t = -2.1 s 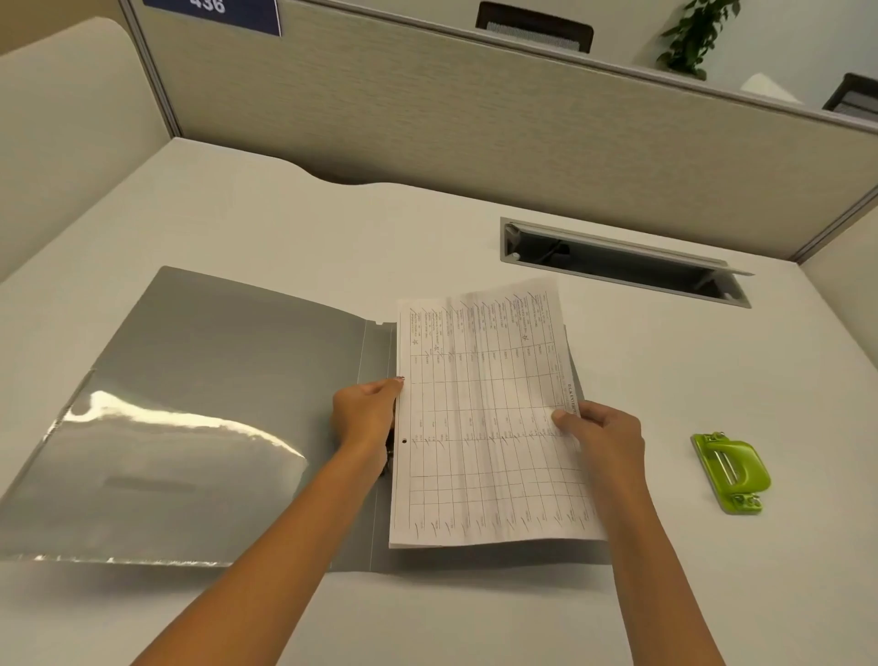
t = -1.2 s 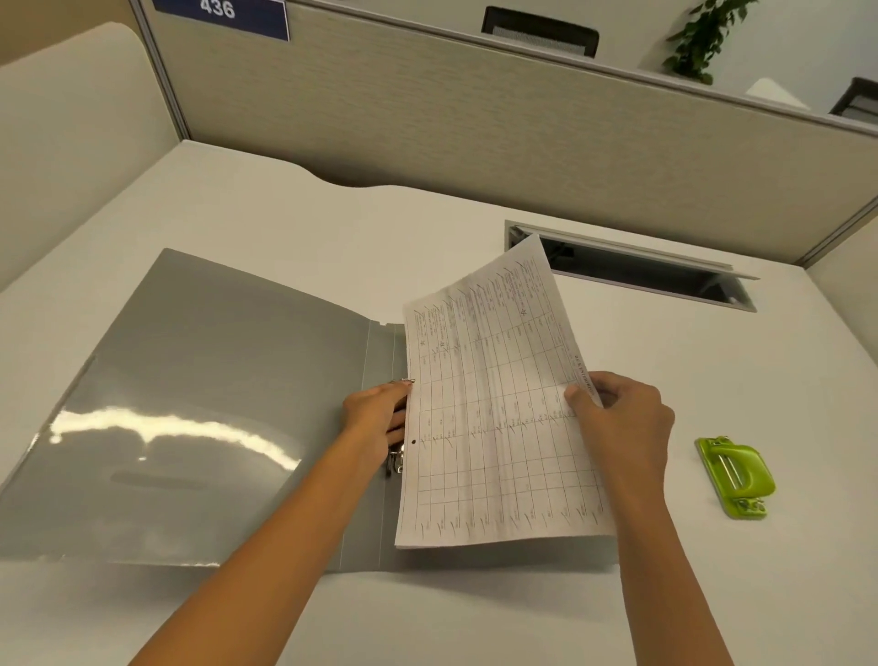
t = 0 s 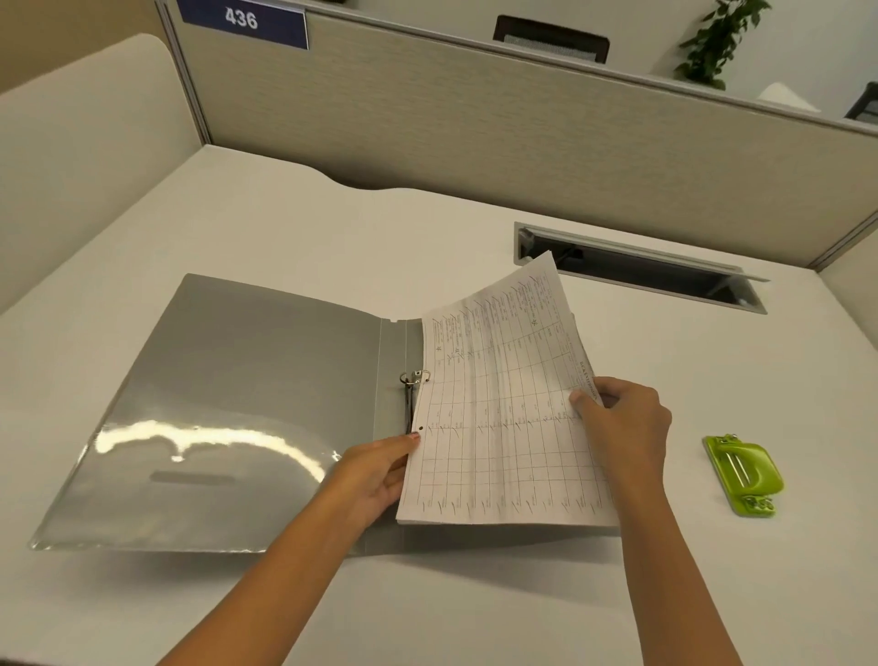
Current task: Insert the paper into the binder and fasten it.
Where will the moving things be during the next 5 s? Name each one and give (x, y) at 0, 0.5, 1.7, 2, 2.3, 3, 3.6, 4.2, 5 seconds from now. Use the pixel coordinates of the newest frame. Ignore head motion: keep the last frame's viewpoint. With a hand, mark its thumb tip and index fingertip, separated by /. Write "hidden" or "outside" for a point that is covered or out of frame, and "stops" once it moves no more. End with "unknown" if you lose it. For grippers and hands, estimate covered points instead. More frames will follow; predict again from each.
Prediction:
stack of printed paper sheets: (508, 405) (514, 404) (516, 396) (515, 395) (516, 395) (516, 398) (516, 425) (507, 434) (504, 425)
gray ring binder: (354, 423) (354, 423) (354, 423) (354, 423) (354, 423) (354, 423) (356, 450) (358, 444) (361, 441)
left hand: (423, 442)/(426, 447) (432, 449)/(436, 450) (442, 460)/(444, 459) (438, 449)/(440, 453) (442, 457)/(445, 456) (442, 459)/(443, 458) (409, 449)/(418, 457) (397, 451)/(404, 446) (401, 457)/(415, 450)
right hand: (579, 384)/(588, 373) (585, 376)/(592, 367) (578, 354)/(584, 344) (581, 358)/(587, 347) (578, 355)/(587, 344) (574, 353)/(578, 343) (577, 394)/(586, 386) (574, 423)/(588, 404) (442, 483)/(452, 442)

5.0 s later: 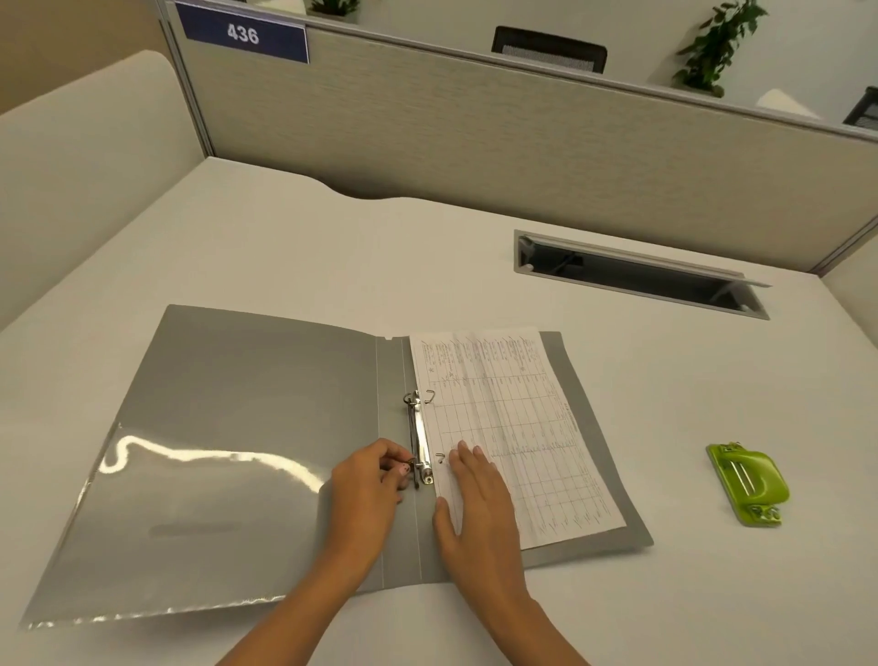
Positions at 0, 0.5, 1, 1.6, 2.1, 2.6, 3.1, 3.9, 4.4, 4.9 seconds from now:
gray ring binder: (359, 453) (362, 454) (368, 453) (381, 450) (376, 450) (364, 450) (365, 450) (368, 450) (366, 450) (367, 443)
left hand: (402, 468)/(415, 461) (403, 464)/(412, 460) (395, 461)/(412, 460) (410, 452)/(421, 451) (420, 459)/(426, 450) (427, 436)/(413, 414) (419, 432)/(412, 414) (434, 414)/(424, 400) (429, 425)/(434, 406) (436, 421)/(434, 417)
right hand: (442, 494)/(452, 452) (441, 458)/(438, 443) (450, 460)/(444, 455) (452, 460)/(444, 457) (448, 460)/(442, 459) (403, 483)/(419, 472) (410, 489)/(419, 474) (433, 459)/(449, 457) (443, 468)/(440, 438) (445, 467)/(438, 449)

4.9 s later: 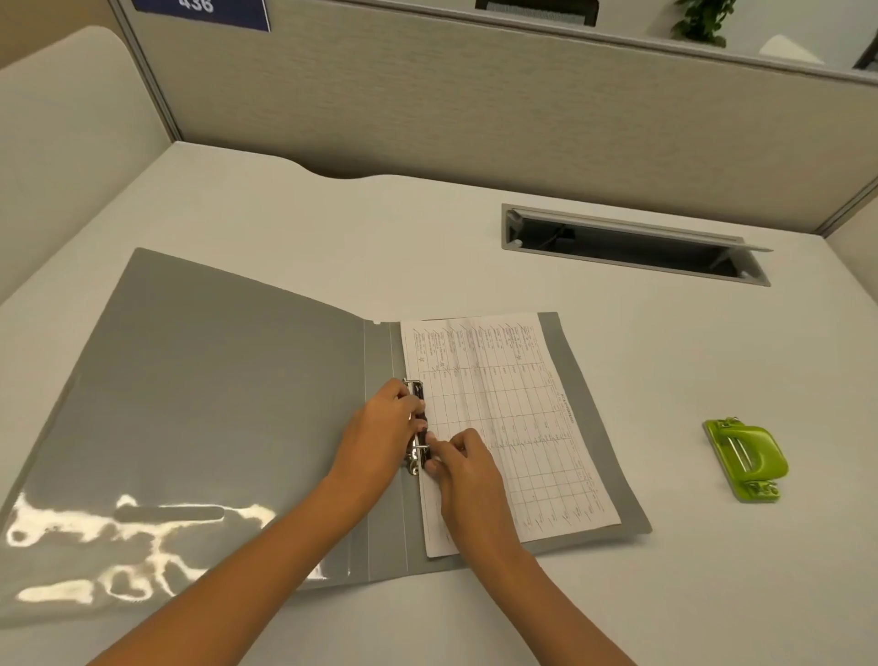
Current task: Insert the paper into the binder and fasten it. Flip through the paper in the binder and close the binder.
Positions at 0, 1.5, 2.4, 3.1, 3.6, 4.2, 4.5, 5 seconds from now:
stack of printed paper sheets: (497, 428) (497, 428) (508, 436) (509, 441) (480, 438) (443, 424) stops
gray ring binder: (346, 439) (373, 448) (357, 445) (360, 446) (170, 525) stops
left hand: (421, 411)/(419, 407) (404, 472)/(395, 422) (446, 474)/(432, 406) (444, 475)/(434, 407) (394, 321)/(427, 347) (346, 342)/(352, 339) (346, 346)/(348, 348) (340, 352)/(337, 356)
right hand: (431, 458)/(424, 439) (518, 525)/(595, 524) (516, 527)/(597, 522) (522, 503)/(628, 494) (437, 509)/(479, 460) (528, 479)/(547, 447) (565, 506)/(607, 493) (544, 528)/(614, 523)

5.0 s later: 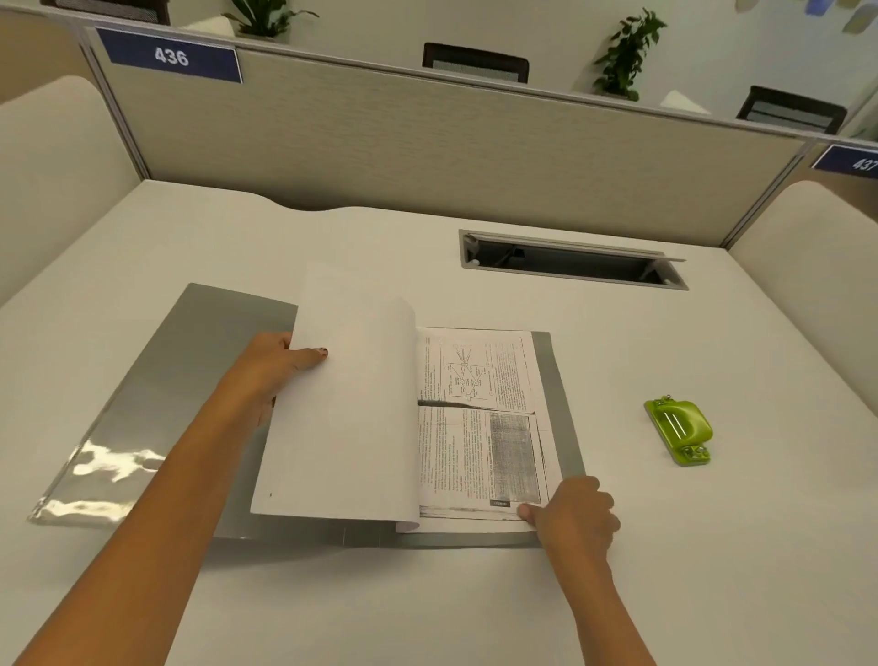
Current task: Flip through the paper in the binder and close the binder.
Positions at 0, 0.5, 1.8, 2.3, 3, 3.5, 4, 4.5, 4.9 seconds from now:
stack of printed paper sheets: (421, 419) (422, 419) (412, 413) (413, 420) (410, 416) (341, 384) (323, 384) (301, 399) (323, 398)
left hand: (326, 353)/(325, 357) (328, 353)/(329, 357) (317, 314)/(326, 329) (321, 309)/(335, 320) (316, 311)/(330, 322) (307, 296)/(321, 306) (296, 310)/(306, 303) (269, 319)/(276, 298) (294, 311)/(314, 307)
right hand: (518, 503)/(577, 493) (558, 481)/(569, 484) (321, 422)/(318, 427) (516, 480)/(568, 470) (551, 465)/(572, 454) (416, 374)/(426, 348) (288, 409)/(277, 388) (423, 430)/(428, 393) (446, 444)/(444, 411)

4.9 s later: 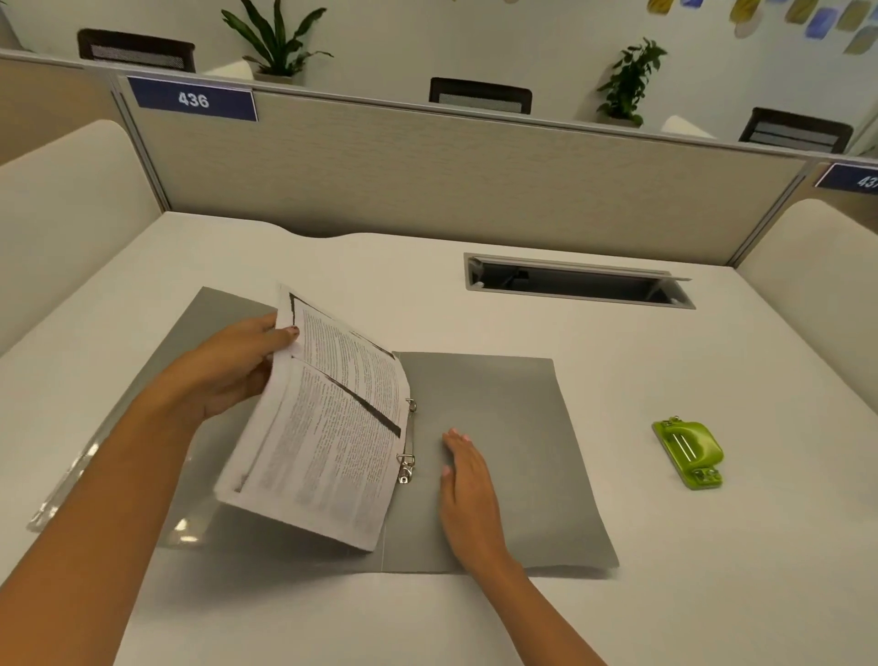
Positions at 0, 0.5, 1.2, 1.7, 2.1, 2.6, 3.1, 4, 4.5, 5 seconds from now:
stack of printed paper sheets: (327, 419) (428, 418) (486, 448) stops
gray ring binder: (416, 453) (416, 453) (416, 453) (416, 453) (416, 453) (416, 453) (416, 453) (338, 468) (393, 453) (505, 423)
left hand: (299, 334)/(319, 331) (396, 334)/(420, 329) (458, 461)/(447, 405) (458, 477)/(438, 444) (418, 511)/(429, 448) (403, 422)/(406, 386) (245, 381)/(238, 352) (212, 306)/(233, 332) (379, 308)/(387, 290) (500, 405)/(482, 353)
right hand: (449, 465)/(447, 432) (485, 434)/(463, 426) (541, 441)/(538, 435) (552, 456)/(562, 438) (483, 445)/(483, 415) (448, 462)/(455, 431) (440, 442)/(437, 429) (407, 433)/(411, 415) (491, 369)/(479, 366) (606, 344)/(577, 339)

